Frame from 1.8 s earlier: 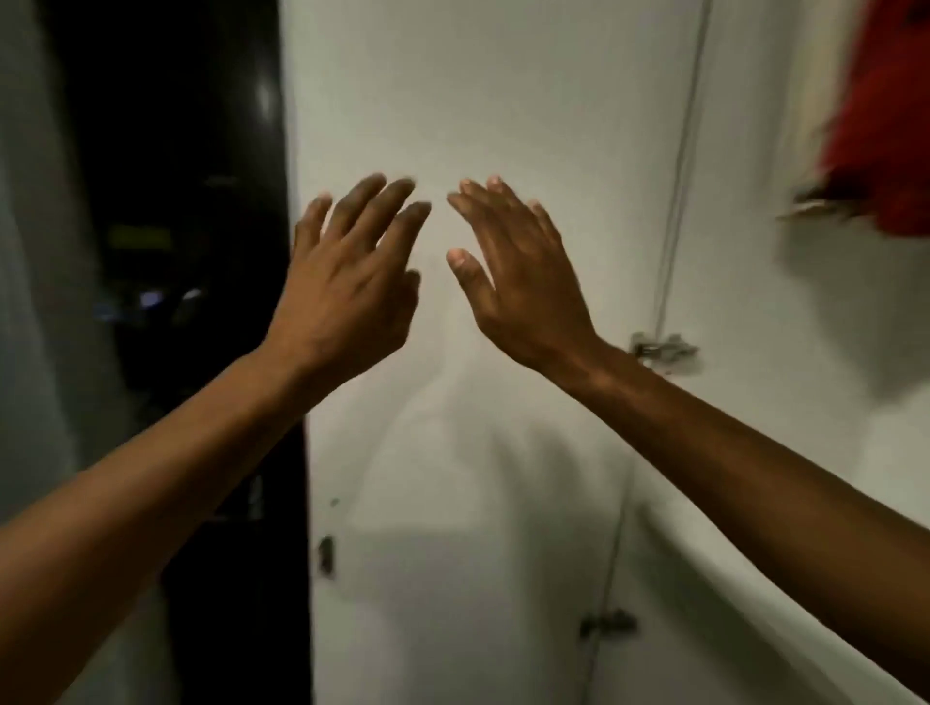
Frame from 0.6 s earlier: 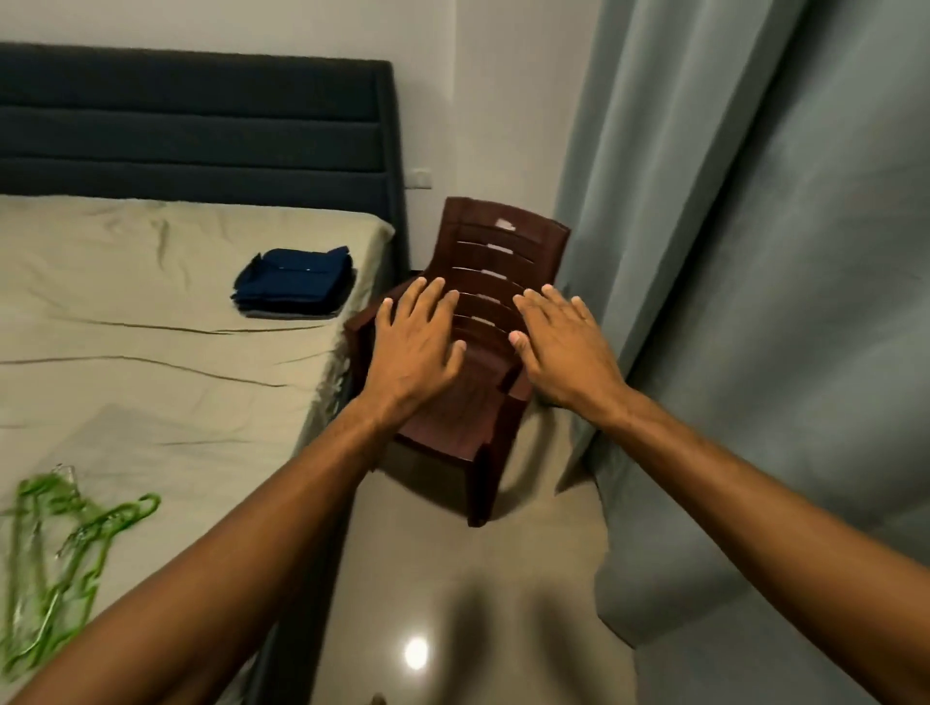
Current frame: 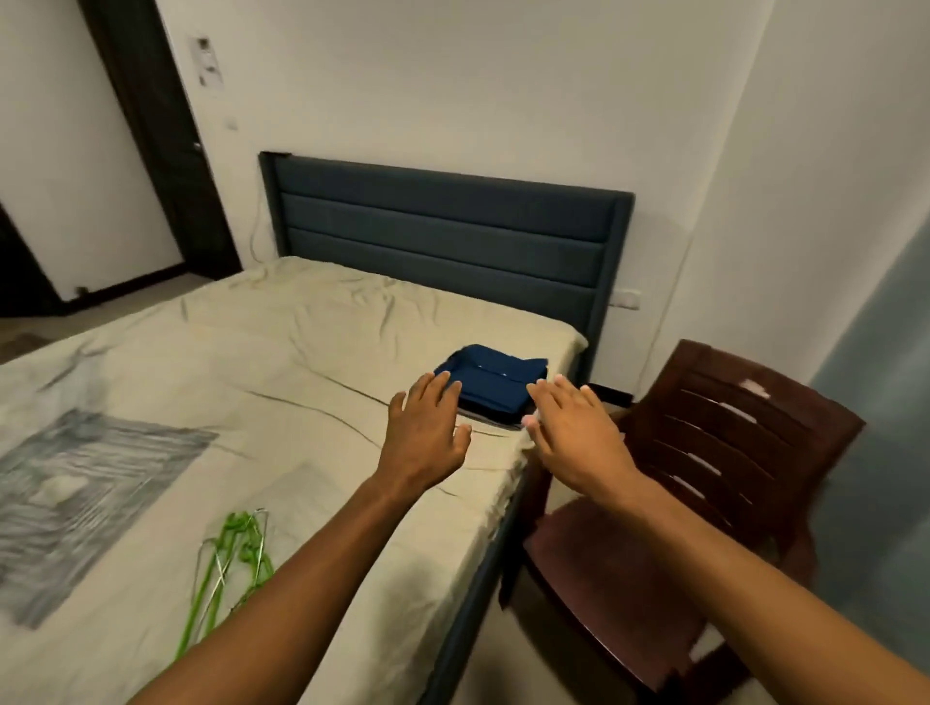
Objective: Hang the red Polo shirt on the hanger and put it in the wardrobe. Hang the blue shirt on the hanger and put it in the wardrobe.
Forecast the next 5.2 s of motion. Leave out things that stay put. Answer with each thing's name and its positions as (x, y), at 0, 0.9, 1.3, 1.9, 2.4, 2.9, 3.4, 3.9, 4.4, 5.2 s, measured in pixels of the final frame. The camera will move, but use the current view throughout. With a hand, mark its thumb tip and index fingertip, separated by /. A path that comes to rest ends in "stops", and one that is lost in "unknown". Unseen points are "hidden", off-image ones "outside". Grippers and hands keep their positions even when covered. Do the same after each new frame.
silver wire hanger: hidden hidden hidden hidden hidden (263, 537) (228, 547) (234, 540) (236, 542) (222, 548)
bunch of green plastic hangers: (227, 574) (227, 574) (227, 574) (227, 574) (241, 609) (253, 600) (242, 616) (250, 611) (253, 609) (254, 617)
left hand: (467, 421)/(456, 378) (346, 493)/(329, 491) unknown
right hand: (526, 413)/(529, 379) (377, 428)/(379, 436) unknown

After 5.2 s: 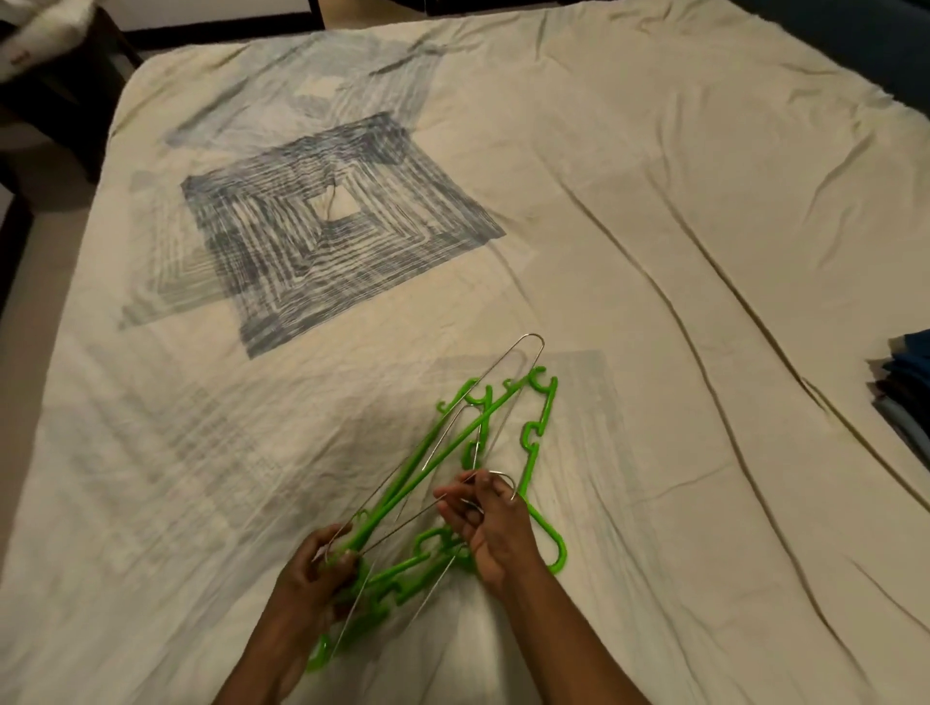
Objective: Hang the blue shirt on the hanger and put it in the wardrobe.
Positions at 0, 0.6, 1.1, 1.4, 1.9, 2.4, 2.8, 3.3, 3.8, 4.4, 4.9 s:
blue button-up shirt: (914, 360) (914, 360) (914, 360) (914, 360) (914, 360) (914, 360) (914, 360) outside outside outside (875, 221)
silver wire hanger: (433, 468) (378, 481) (488, 441) (601, 545) (690, 578) (793, 536) (825, 517) stops
bunch of green plastic hangers: (433, 512) (448, 495) (417, 497) (413, 463) (344, 420) stops
left hand: (359, 555)/(357, 534) (366, 549)/(356, 533) (319, 551)/(319, 526) (399, 529)/(390, 496) (489, 504)/(493, 481) (710, 530)/(730, 489) (917, 493)/(914, 474) outside outside outside (831, 163)/(827, 169)
right hand: (478, 472)/(460, 480) (435, 485)/(417, 493) (498, 471)/(485, 477) (604, 514)/(599, 518) (721, 572)/(705, 566) (782, 493)/(763, 483) outside outside outside outside outside

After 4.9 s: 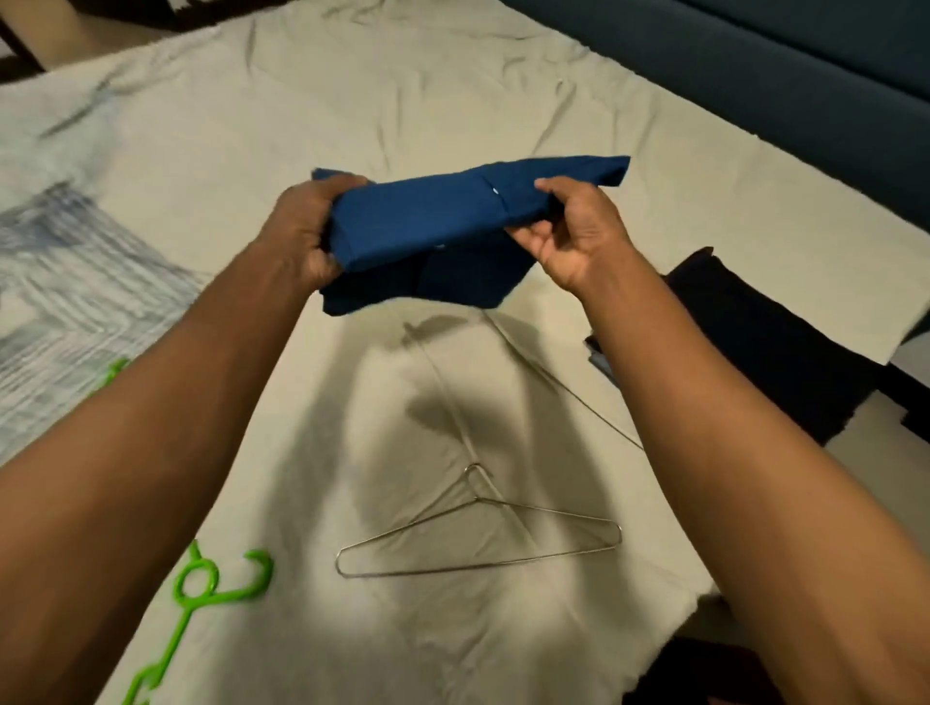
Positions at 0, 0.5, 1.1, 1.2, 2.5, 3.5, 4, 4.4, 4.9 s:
blue button-up shirt: (458, 225) (400, 408) (400, 412) (400, 412) (402, 409) (402, 410) (404, 411) (405, 412) (411, 419)
silver wire hanger: (480, 531) (480, 531) (491, 551) (487, 575) (394, 279) (479, 292) (430, 303) (439, 282) (421, 305)
left hand: (370, 190)/(377, 194) (340, 486)/(330, 478) (346, 523)/(336, 527) (341, 538)/(326, 553) (239, 319)/(228, 324) (358, 310)/(359, 304) (362, 343)/(369, 349) (360, 346)/(370, 348) (357, 328)/(334, 309)
right hand: (527, 195)/(527, 178) (477, 486)/(475, 475) (508, 533)/(495, 518) (499, 558)/(479, 548) (431, 270)/(411, 273) (510, 299)/(513, 302) (487, 297)/(490, 306) (494, 280)/(496, 289) (472, 297)/(475, 305)

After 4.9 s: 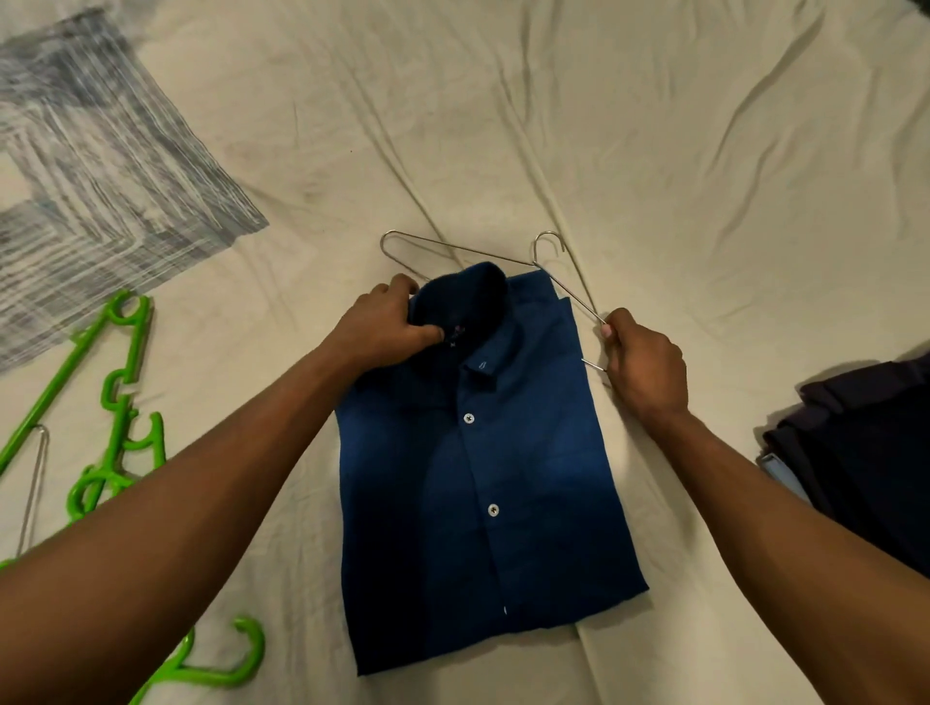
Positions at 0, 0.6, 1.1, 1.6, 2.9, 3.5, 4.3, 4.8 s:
silver wire hanger: (516, 288) (484, 279) (453, 286) (445, 306) (452, 398) (453, 400) (445, 406) (444, 404)
left hand: (442, 332)/(414, 291) (442, 349)/(435, 342) (428, 299)/(419, 315) (356, 346)/(340, 352) (283, 396)/(289, 381) (276, 397)/(297, 379) (273, 401)/(297, 381) (274, 401)/(295, 387)
right hand: (615, 325)/(612, 334) (601, 313)/(598, 322) (581, 325)/(559, 318) (569, 340)/(548, 331) (520, 371)/(515, 351) (376, 341)/(367, 338) (369, 359)/(360, 356) (405, 405)/(404, 393)

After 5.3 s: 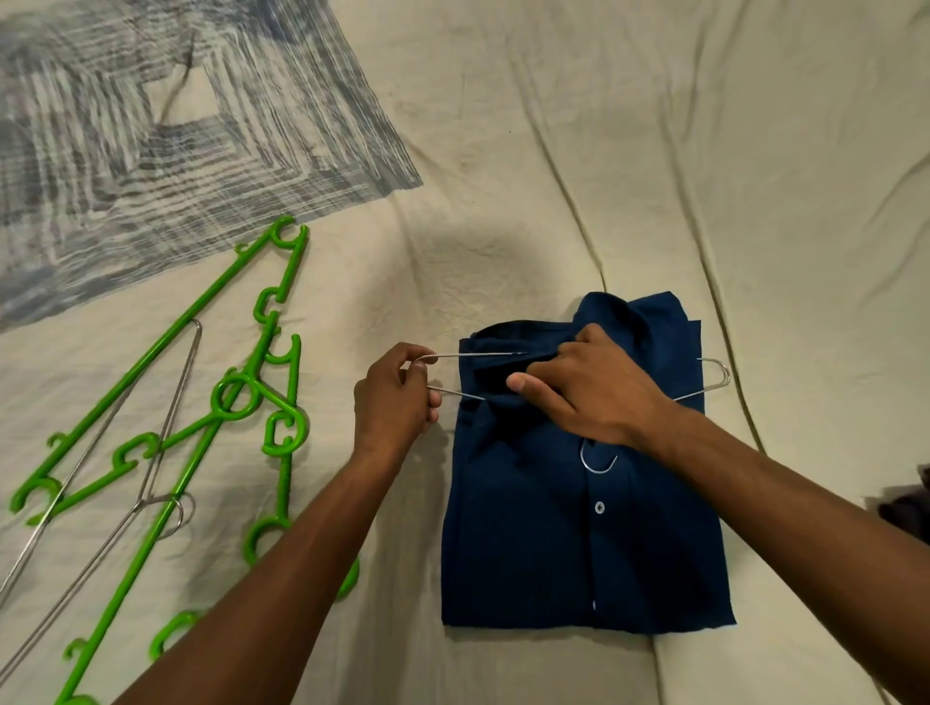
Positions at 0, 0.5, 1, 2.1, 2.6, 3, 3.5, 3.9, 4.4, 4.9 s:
silver wire hanger: (574, 390) (577, 380) (573, 379) (568, 379) (576, 377) (579, 376) (581, 373) (582, 388) (583, 411) (588, 412)
left hand: (413, 361)/(436, 356) (419, 329)/(441, 326) (423, 323)/(441, 321) (425, 340)/(443, 334) (472, 327)/(467, 334) (475, 328)/(469, 334) (471, 317)/(472, 320) (476, 346)/(475, 353) (476, 391)/(475, 397) (484, 398)/(472, 408)
right hand: (511, 376)/(560, 398) (496, 340)/(461, 332) (535, 369)/(511, 340) (577, 440)/(571, 421) (546, 443)/(549, 414) (531, 412)/(541, 393) (515, 361)/(519, 357) (571, 374)/(595, 389) (629, 340)/(625, 332) (658, 368)/(703, 321)

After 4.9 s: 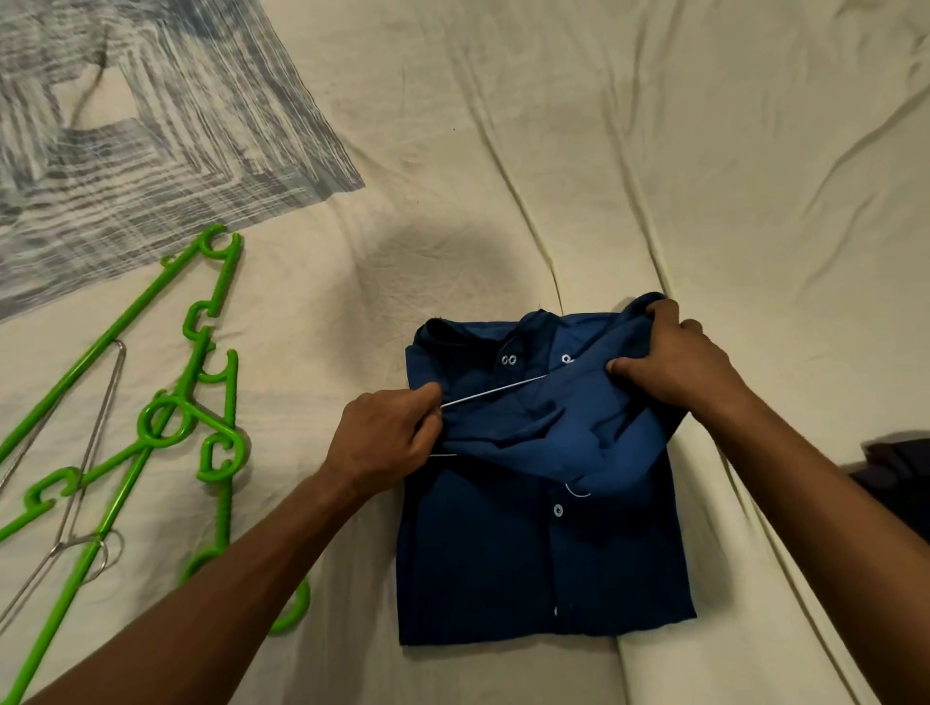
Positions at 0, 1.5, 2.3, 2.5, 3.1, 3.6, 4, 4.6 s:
silver wire hanger: (541, 414) (544, 351) (537, 345) (535, 346) (531, 364) (530, 358) (534, 357) (552, 369)
left hand: (434, 407)/(423, 417) (437, 306)/(426, 306) (414, 300)/(416, 303) (413, 304)/(416, 308) (413, 341)/(414, 346) (413, 328)/(417, 337) (416, 322)/(420, 327) (421, 351)/(428, 349)
right hand: (610, 365)/(652, 314) (476, 339)/(461, 325) (475, 348)/(470, 338) (472, 357)/(464, 350) (499, 420)/(485, 404) (480, 340)/(483, 335) (398, 381)/(397, 354) (611, 370)/(619, 355)

